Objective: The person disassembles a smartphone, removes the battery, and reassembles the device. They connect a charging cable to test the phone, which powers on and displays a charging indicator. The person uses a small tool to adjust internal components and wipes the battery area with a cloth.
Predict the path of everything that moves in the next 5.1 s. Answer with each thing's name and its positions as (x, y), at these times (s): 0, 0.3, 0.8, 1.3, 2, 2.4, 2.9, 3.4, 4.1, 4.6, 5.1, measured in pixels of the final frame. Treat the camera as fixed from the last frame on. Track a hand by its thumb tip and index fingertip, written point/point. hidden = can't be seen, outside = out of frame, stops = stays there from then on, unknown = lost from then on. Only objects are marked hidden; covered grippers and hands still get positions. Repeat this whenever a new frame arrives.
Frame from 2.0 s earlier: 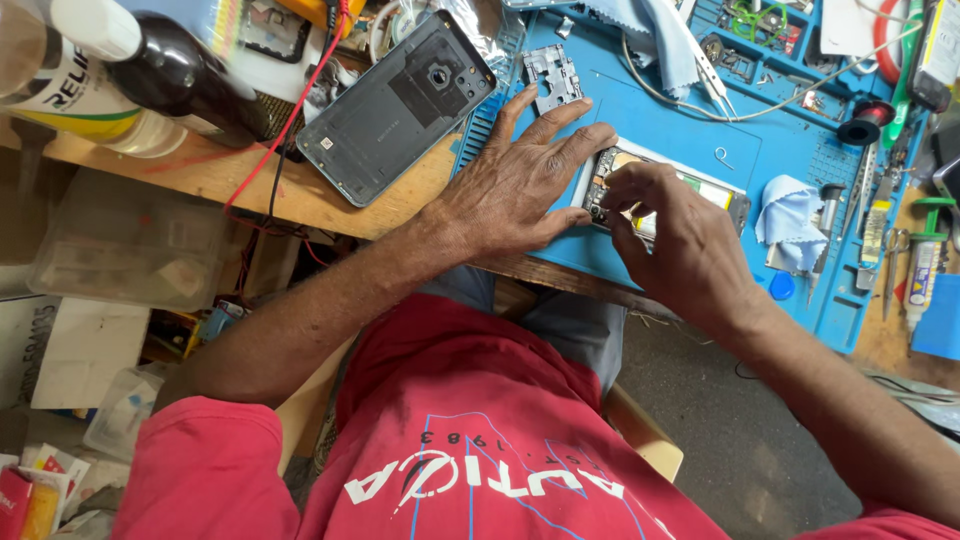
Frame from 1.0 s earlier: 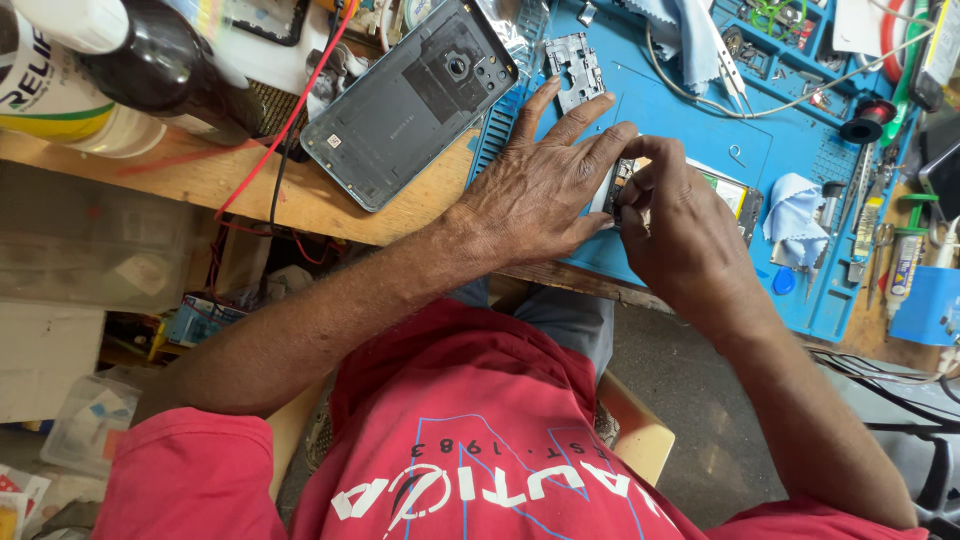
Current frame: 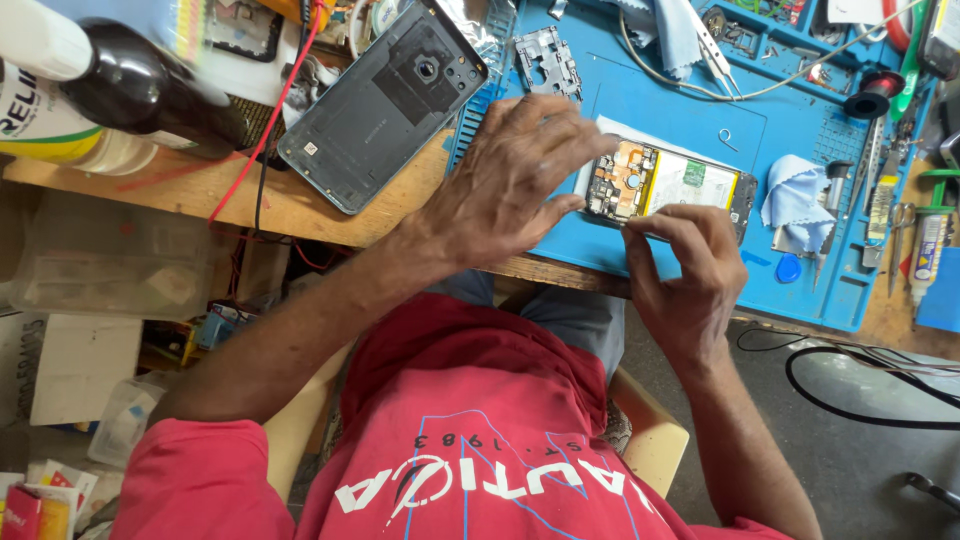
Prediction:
green and white toothbrush: (910, 66) (910, 66) (910, 66) (910, 66) (910, 66) (910, 66) (910, 66) (910, 66) outside (693, 225) (665, 210)
tiny black phone camera module: hidden (625, 257) (606, 219) (615, 220) (587, 194) (598, 200) (565, 185) (566, 189) (603, 164) (634, 144) (627, 151)
left hand: (578, 206)/(613, 138) (611, 268)/(632, 240) (597, 232)/(601, 209) (603, 235)/(606, 215) (574, 208)/(571, 191) (586, 212)/(587, 188) (549, 196)/(551, 174) (554, 202)/(554, 179) (562, 200)/(568, 182) (608, 150)/(629, 135) (611, 149)/(624, 136)
right hand: (631, 230)/(640, 219) (628, 256)/(638, 255) (668, 244)/(685, 244) (675, 244)/(693, 247) (811, 221)/(830, 213) (782, 77)/(780, 41) (818, 26)/outside (952, 136)/(959, 126) outside (748, 262)/(751, 226) (726, 232)/(714, 205)

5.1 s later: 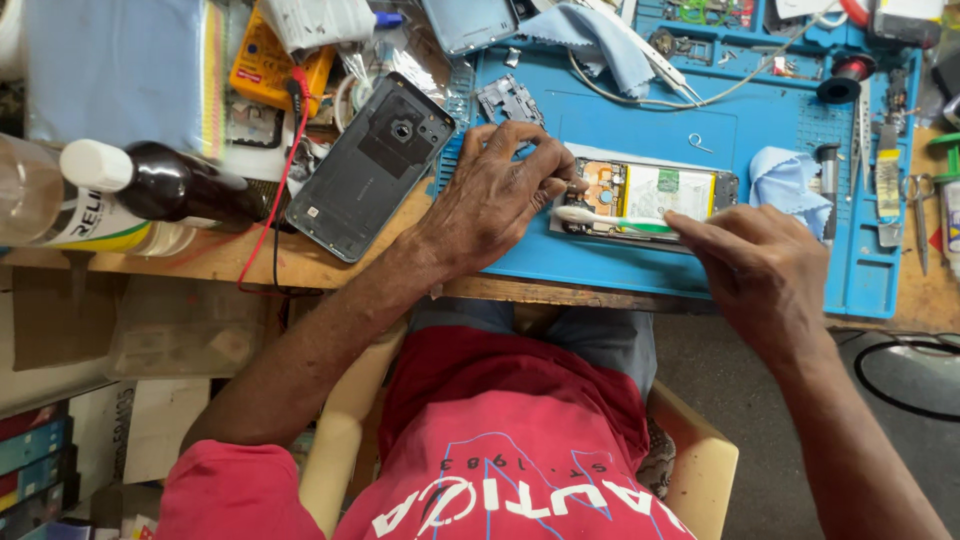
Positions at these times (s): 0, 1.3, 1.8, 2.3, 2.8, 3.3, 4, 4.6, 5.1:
green and white toothbrush: (645, 228) (811, 177) stops
tiny black phone camera module: (576, 187) (573, 232) (594, 213) (571, 223) stops
left hand: (563, 187)/(574, 174) (561, 232)/(564, 243) (544, 227)/(534, 221) (532, 228)/(526, 209) (537, 238)/(537, 210) (537, 239)/(540, 210) (534, 245)/(546, 218) (538, 250)/(561, 226) (543, 252)/(571, 224)
right hand: (695, 242)/(675, 219) (634, 261)/(640, 246) (602, 221)/(601, 204) (580, 231)/(581, 218) (575, 223)/(581, 214) (580, 217)/(576, 207) (585, 219)/(583, 204) (602, 247)/(570, 218) (617, 231)/(589, 208)

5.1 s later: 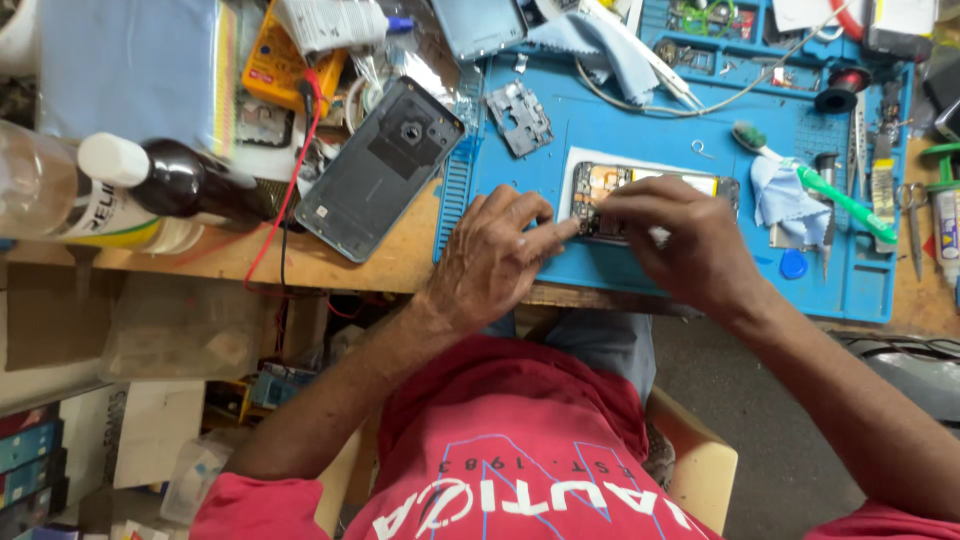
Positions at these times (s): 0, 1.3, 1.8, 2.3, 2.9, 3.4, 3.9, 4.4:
left hand: (554, 249)/(582, 220) (567, 255)/(581, 204) (599, 240)/(605, 177) (596, 236)/(605, 175) (596, 235)/(610, 181) (588, 236)/(606, 182) (592, 252)/(609, 188) (590, 248)/(607, 192)
right hand: (627, 229)/(600, 206) (653, 201)/(632, 181) (661, 213)/(628, 179) (664, 205)/(625, 177) (673, 198)/(647, 169) (670, 208)/(624, 181) (680, 199)/(645, 169) (659, 213)/(628, 194)

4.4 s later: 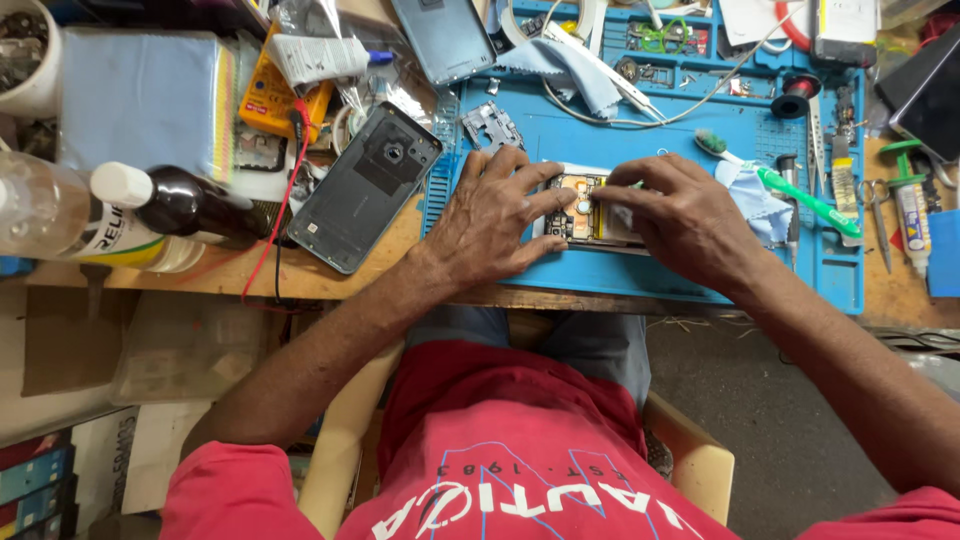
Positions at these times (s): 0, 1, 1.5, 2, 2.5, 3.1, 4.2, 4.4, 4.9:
opened smartphone with exposed battery: (619, 216) (648, 186) (665, 202) (651, 215) stops
left hand: (561, 249)/(572, 196) (610, 221)/(604, 126) (634, 208)/(643, 188) (618, 214)/(625, 197) (615, 209)/(622, 192) stops
right hand: (625, 214)/(592, 197) (678, 200)/(673, 179) (679, 233)/(685, 208) (662, 210)/(667, 203) (653, 205)/(667, 199) (647, 208)/(664, 201) (649, 201)/(668, 200) stops

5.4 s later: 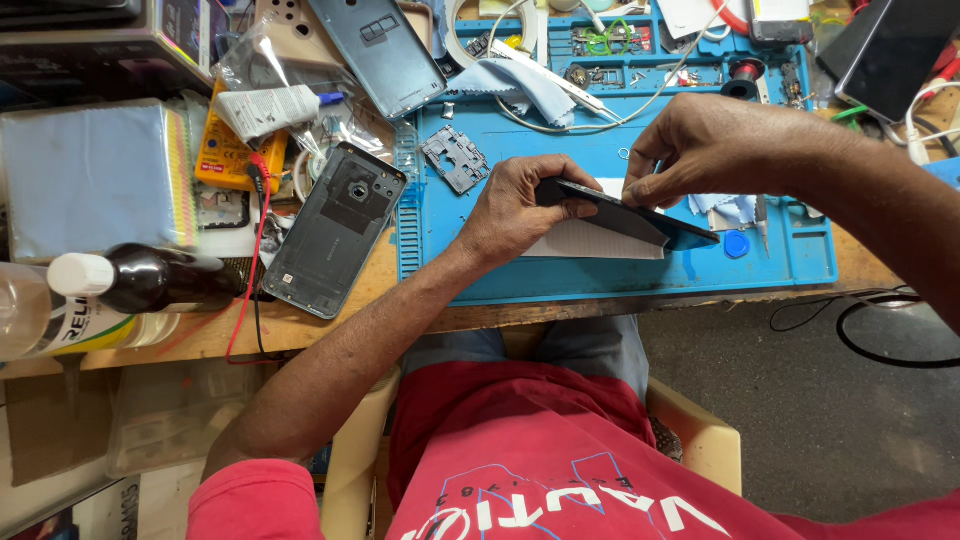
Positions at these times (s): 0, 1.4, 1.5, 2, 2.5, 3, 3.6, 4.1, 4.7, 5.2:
opened smartphone with exposed battery: (630, 212) (630, 213) (630, 214) (631, 217) (634, 217) (632, 209) (647, 240) (632, 243) (619, 223) (619, 225)
left hand: (592, 212)/(596, 196) (592, 213)/(596, 200) (593, 214)/(597, 200) (591, 211)/(595, 195) (596, 225)/(602, 199) (592, 215)/(587, 192) (596, 275)/(592, 273) (589, 246)/(584, 230) (577, 229)/(568, 217) (578, 230)/(569, 220)
right hand: (625, 209)/(642, 201) (626, 209)/(648, 202) (624, 208)/(644, 202) (649, 203)/(636, 181) (650, 238)/(650, 214) (657, 233)/(658, 205) (669, 266)/(669, 261) (656, 252)/(648, 234) (619, 216)/(625, 202) (619, 219)/(628, 206)

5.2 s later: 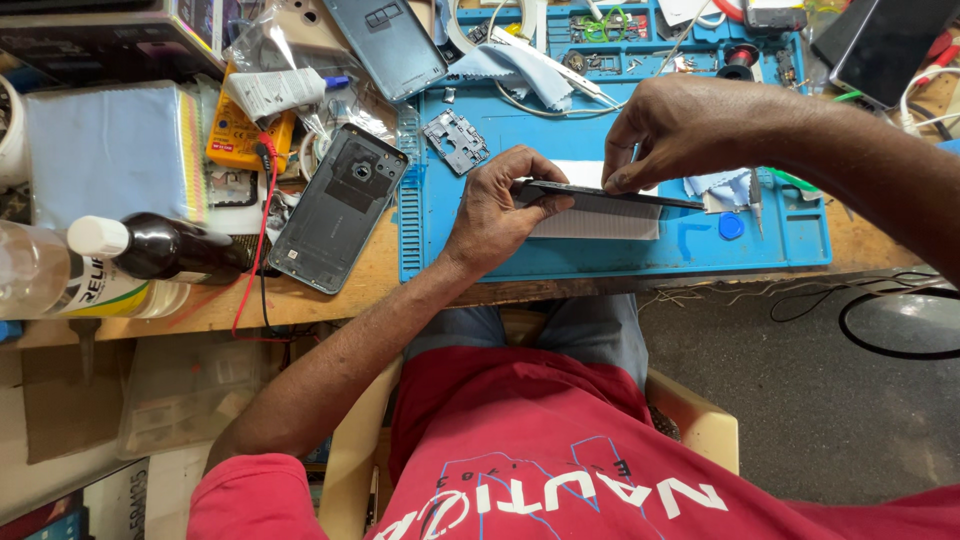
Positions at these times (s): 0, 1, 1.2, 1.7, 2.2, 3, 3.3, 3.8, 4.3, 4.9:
left hand: (571, 204)/(562, 194) (570, 202)/(561, 190) (571, 204)/(563, 191) (572, 197)/(564, 185) (571, 197)/(563, 183) (574, 194)/(566, 176) stops
right hand: (611, 194)/(620, 183) (612, 188)/(617, 177) (614, 189)/(619, 175) (612, 185)/(615, 172) (613, 187)/(618, 174) (627, 184)/(632, 176) stops

